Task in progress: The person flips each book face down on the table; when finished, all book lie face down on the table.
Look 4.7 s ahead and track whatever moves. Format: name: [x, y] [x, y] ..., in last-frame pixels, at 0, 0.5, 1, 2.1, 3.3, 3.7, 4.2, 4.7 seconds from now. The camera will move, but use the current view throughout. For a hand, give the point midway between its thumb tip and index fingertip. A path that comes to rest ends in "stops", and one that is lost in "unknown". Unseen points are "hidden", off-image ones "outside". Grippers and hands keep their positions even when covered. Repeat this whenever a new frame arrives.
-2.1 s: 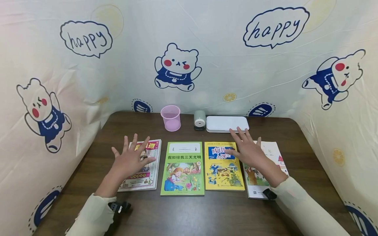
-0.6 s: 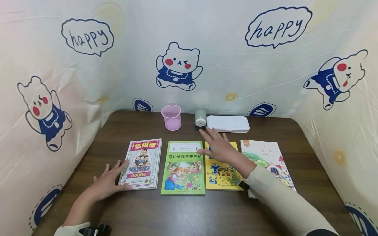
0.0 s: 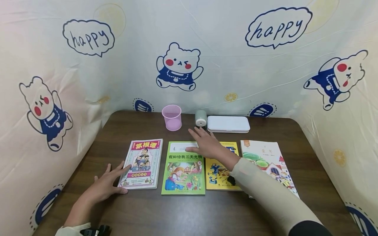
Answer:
left hand: [124, 179] [125, 177] [125, 177] [124, 177] [122, 175] [120, 172] [119, 170] [118, 167]

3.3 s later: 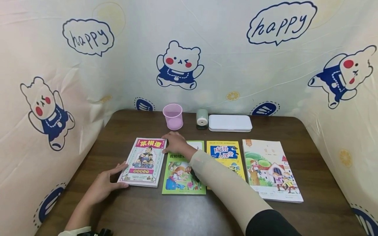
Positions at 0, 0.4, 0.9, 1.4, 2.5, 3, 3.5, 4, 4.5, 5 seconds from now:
white book with pink title banner: [144, 161] [143, 161] [143, 160] [142, 158] [143, 155] [144, 154] [145, 154] [145, 154] [140, 154] [138, 153]
left hand: [123, 174] [121, 171] [120, 169] [119, 167] [121, 162] [124, 163] [127, 164] [127, 165] [126, 168] [131, 172]
right hand: [156, 144] [156, 145] [156, 145] [156, 145] [153, 141] [148, 136] [143, 129] [140, 125] [138, 126] [142, 129]

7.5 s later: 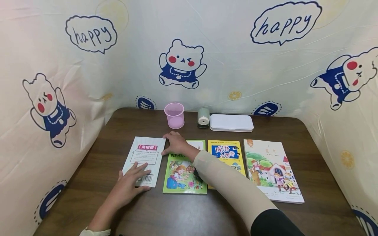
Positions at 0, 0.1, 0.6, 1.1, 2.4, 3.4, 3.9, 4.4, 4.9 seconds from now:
right hand: [156, 146] [156, 146] [157, 145] [162, 145] [188, 144] [194, 145] stops

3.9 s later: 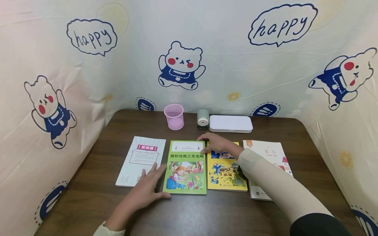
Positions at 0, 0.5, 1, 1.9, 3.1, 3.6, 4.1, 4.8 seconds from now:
green illustrated book: [185, 166] [185, 166] [186, 166] [186, 165] [186, 163] [186, 162] [184, 161] [182, 159]
left hand: [164, 180] [165, 182] [165, 181] [164, 178] [167, 170] stops
right hand: [193, 146] [193, 146] [193, 147] [193, 146] [194, 146] [194, 146] [190, 145] [181, 140]

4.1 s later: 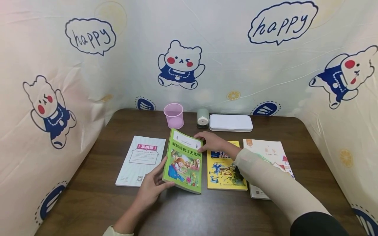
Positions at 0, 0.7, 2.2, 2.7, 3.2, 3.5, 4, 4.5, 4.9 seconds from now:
green illustrated book: [184, 161] [181, 159] [175, 157] [173, 156] [179, 155] [180, 157] [182, 159] [183, 163] [185, 164]
left hand: [166, 169] [166, 168] [165, 171] [165, 172] [174, 173] [178, 174] [183, 177] [178, 184] [176, 185]
right hand: [190, 145] [181, 140] [169, 126] [170, 126] [179, 129] [183, 130] [188, 133] [192, 138] [193, 140]

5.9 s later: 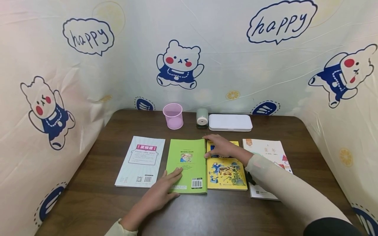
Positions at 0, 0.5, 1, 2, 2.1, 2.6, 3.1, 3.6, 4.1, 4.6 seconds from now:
right hand: [198, 146] [197, 147] [196, 147] [196, 147] [196, 146] [204, 146] [213, 146] [221, 147] [227, 147] [228, 147]

